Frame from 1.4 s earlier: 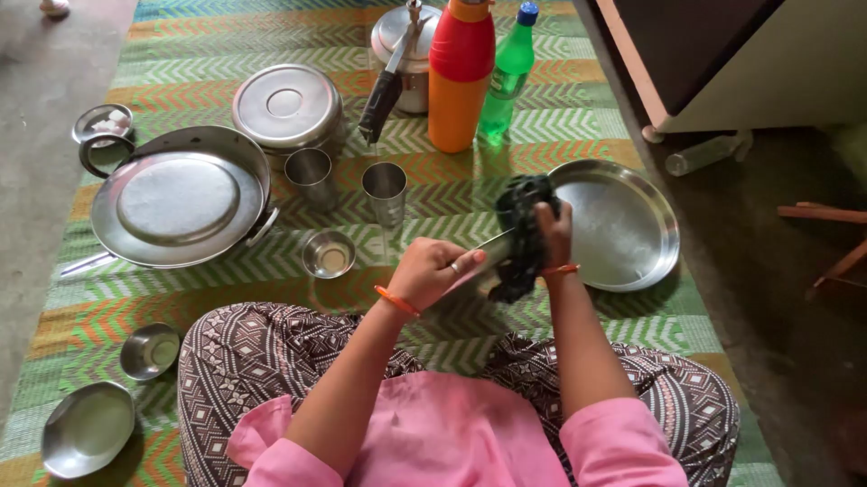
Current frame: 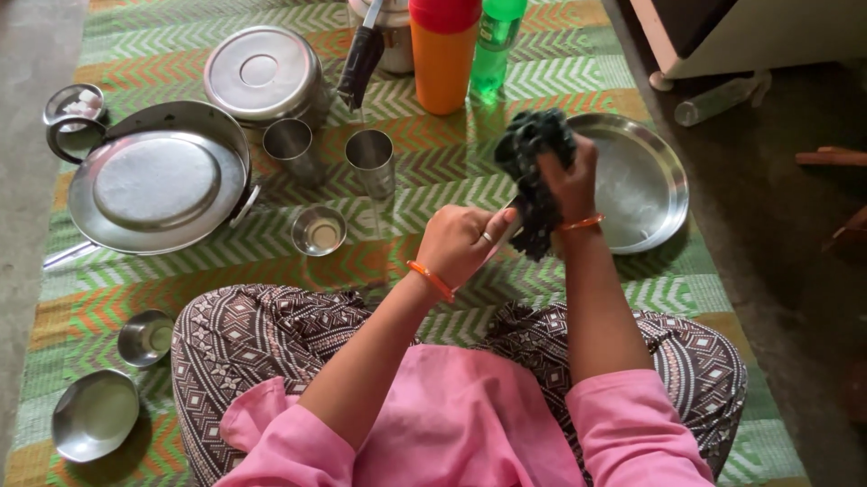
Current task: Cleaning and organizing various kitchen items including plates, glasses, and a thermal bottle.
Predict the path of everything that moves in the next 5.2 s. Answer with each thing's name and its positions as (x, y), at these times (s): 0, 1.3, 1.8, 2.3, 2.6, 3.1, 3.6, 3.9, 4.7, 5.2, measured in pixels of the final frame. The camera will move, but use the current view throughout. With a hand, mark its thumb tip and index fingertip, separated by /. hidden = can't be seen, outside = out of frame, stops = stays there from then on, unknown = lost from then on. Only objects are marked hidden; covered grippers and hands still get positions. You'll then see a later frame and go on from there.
round steel plate: (507, 233) (505, 224) (523, 230) (488, 227) (485, 232) (520, 235) (500, 223) (500, 235) (476, 256) (442, 238)
dark green dotted cloth: (532, 169) (525, 180) (567, 195) (554, 193) (544, 214) (586, 195) (578, 212) (604, 200) (447, 244) (498, 266)
left hand: (512, 213)/(486, 243) (512, 210)/(489, 235) (503, 242)/(473, 257) (487, 241)/(465, 257) (492, 245)/(465, 262) (464, 236)/(451, 250) (417, 212)/(412, 228) (427, 237)/(431, 218) (399, 218)/(410, 194) (362, 205)/(378, 180)
right hand: (537, 147)/(546, 144) (536, 153)/(549, 150) (577, 174)/(581, 170) (572, 172)/(582, 165) (551, 193)/(554, 200) (612, 168)/(613, 160) (584, 190)/(597, 180) (601, 174)/(610, 166) (429, 241)/(426, 204) (515, 297)/(479, 292)

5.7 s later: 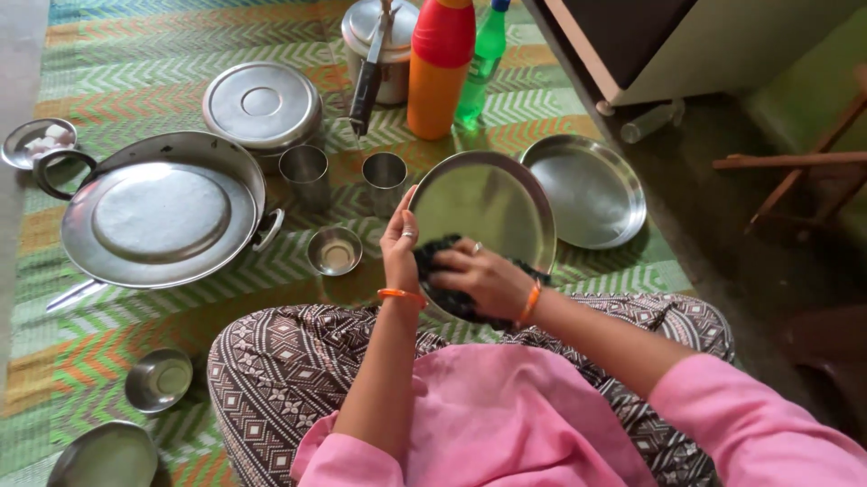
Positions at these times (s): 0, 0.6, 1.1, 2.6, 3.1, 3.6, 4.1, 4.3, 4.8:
round steel plate: (481, 234) (466, 222) (453, 218) (465, 215) (461, 220) (463, 226) (452, 221) (431, 218) (434, 220)
dark green dotted cloth: (454, 277) (439, 263) (456, 235) (428, 254) (455, 238) (476, 208) (438, 249) (462, 251) (402, 239)
left hand: (412, 211)/(414, 192) (393, 205)/(395, 183) (377, 205)/(382, 182) (397, 205)/(397, 179) (394, 214)/(390, 189) (399, 214)/(398, 189) (377, 207)/(381, 183) (360, 205)/(359, 174) (356, 206)/(356, 178)
right hand: (458, 295)/(430, 283) (464, 273)/(443, 250) (475, 243)/(466, 223) (430, 272)/(428, 257) (462, 252)/(466, 235) (482, 194)/(490, 172) (422, 282)/(404, 275) (465, 298)/(459, 294) (387, 238)/(378, 226)

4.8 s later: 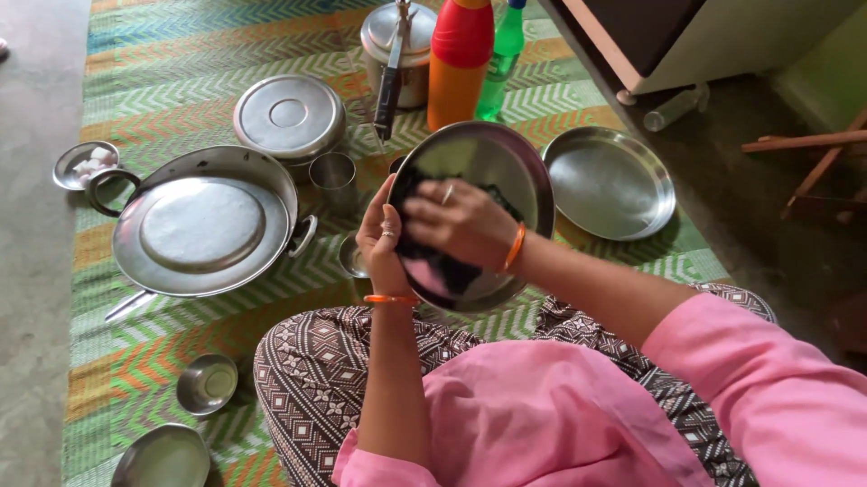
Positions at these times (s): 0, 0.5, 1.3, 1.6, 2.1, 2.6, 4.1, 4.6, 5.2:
round steel plate: (470, 216) (453, 203) (458, 199) (462, 200) (476, 208) (475, 208) (578, 200) (533, 247) (518, 197)
dark green dotted cloth: (440, 237) (468, 242) (481, 192) (423, 237) (495, 193) (465, 205) (599, 220) (565, 196) (552, 241)
left hand: (392, 207)/(389, 179) (376, 204)/(376, 178) (374, 205)/(377, 178) (378, 206)/(379, 180) (389, 206)/(395, 179) (397, 206)/(395, 174) (504, 252)/(508, 211) (518, 246)/(520, 218) (463, 232)/(448, 207)
right hand: (425, 237)/(415, 226) (489, 242)/(485, 213) (491, 193)/(492, 155) (440, 274)/(427, 230) (511, 184)/(502, 160) (478, 242)/(472, 192) (627, 194)/(650, 172) (568, 193)/(579, 176) (567, 222)/(586, 203)

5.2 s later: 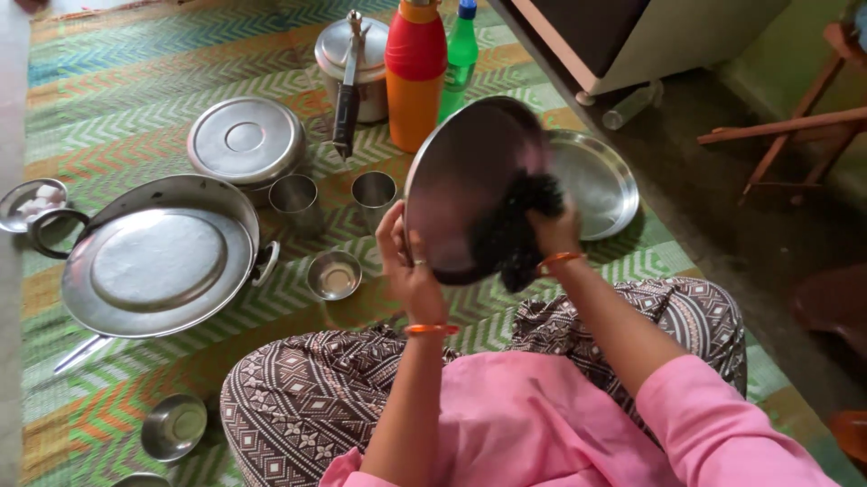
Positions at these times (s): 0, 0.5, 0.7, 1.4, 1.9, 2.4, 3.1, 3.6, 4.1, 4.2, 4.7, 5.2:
round steel plate: (474, 189) (472, 245) (467, 266) (465, 283) (464, 268) (462, 276) (456, 211) (352, 242) outside outside outside outside
dark green dotted cloth: (516, 230) (526, 243) (535, 288) (453, 225) (429, 264) (449, 215) (525, 201) (468, 231) outside outside outside (220, 418)
left hand: (415, 229)/(400, 205) (414, 236)/(444, 240) (403, 242)/(421, 241) (398, 247)/(418, 244) (402, 237)/(422, 238) (450, 240)/(449, 255) (377, 226)/(392, 258) (211, 276)/(216, 259) outside outside outside outside
right hand: (529, 211)/(546, 190) (533, 240)/(542, 226) (543, 282)/(536, 250) (450, 231)/(461, 224) (423, 281)/(432, 235) (447, 216)/(440, 187) (523, 160)/(506, 169) (454, 250)/(435, 204) outside outside outside (235, 397)/(182, 408)

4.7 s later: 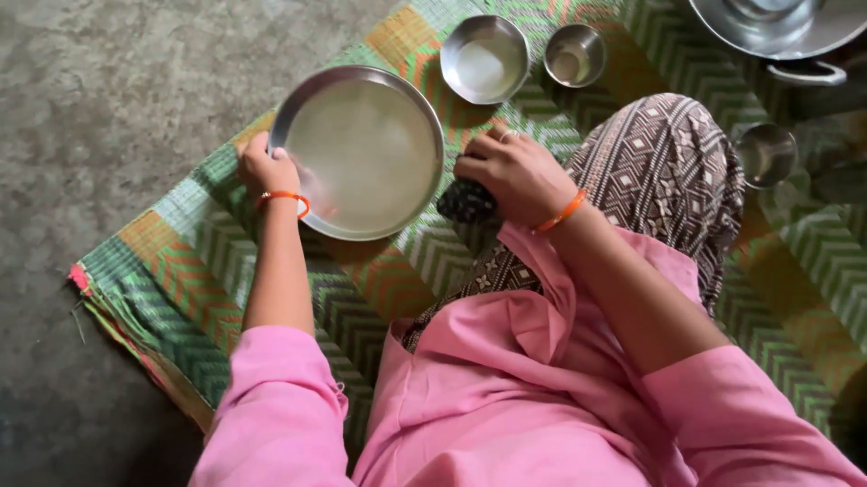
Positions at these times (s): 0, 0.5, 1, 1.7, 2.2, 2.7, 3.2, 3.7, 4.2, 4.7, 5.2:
dark green dotted cloth: (467, 200) (703, 226) outside (773, 412) outside (789, 341) (850, 460) (814, 342) (801, 437) outside (776, 414)
left hand: (281, 150)/(277, 142) (508, 88)/(517, 57) outside (782, 351)/(788, 339) (771, 339)/(792, 313) (752, 332)/(795, 307) (748, 337)/(784, 312) (749, 338)/(808, 310) (756, 343)/(806, 316) (760, 340)/(807, 314) (757, 342)/(821, 313)
right hand: (480, 190)/(461, 175) (721, 231)/(724, 190) outside (777, 415)/(812, 394) (848, 407)/outside (751, 349)/(790, 340) (866, 485)/outside (823, 357)/(817, 343) (804, 473)/(809, 428) outside (794, 462)/(774, 413)

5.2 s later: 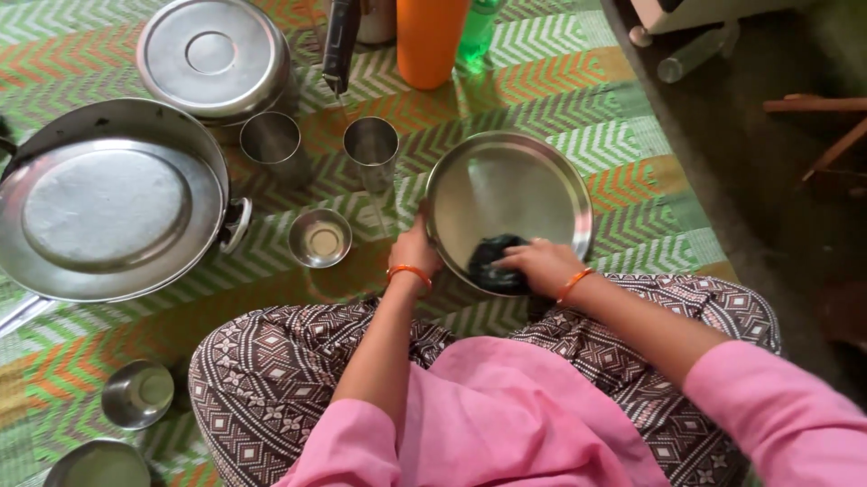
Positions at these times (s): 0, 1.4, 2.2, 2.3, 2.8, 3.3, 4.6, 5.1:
dark green dotted cloth: (496, 264) (525, 202) (493, 258) (518, 236) (448, 184) (434, 197) (423, 228) (520, 274)
left hand: (437, 251)/(422, 197) (425, 233)/(419, 197) (428, 237)/(419, 193) (429, 233)/(419, 195) (429, 236)/(417, 198) (434, 234)/(422, 209) (417, 247)/(418, 243) (418, 235)/(407, 209)
right hand: (534, 270)/(495, 264) (554, 202)/(522, 194) (526, 261)/(494, 262) (547, 241)/(516, 230) (467, 183)/(450, 177) (448, 209)/(429, 198) (430, 239)/(429, 203) (530, 269)/(513, 273)

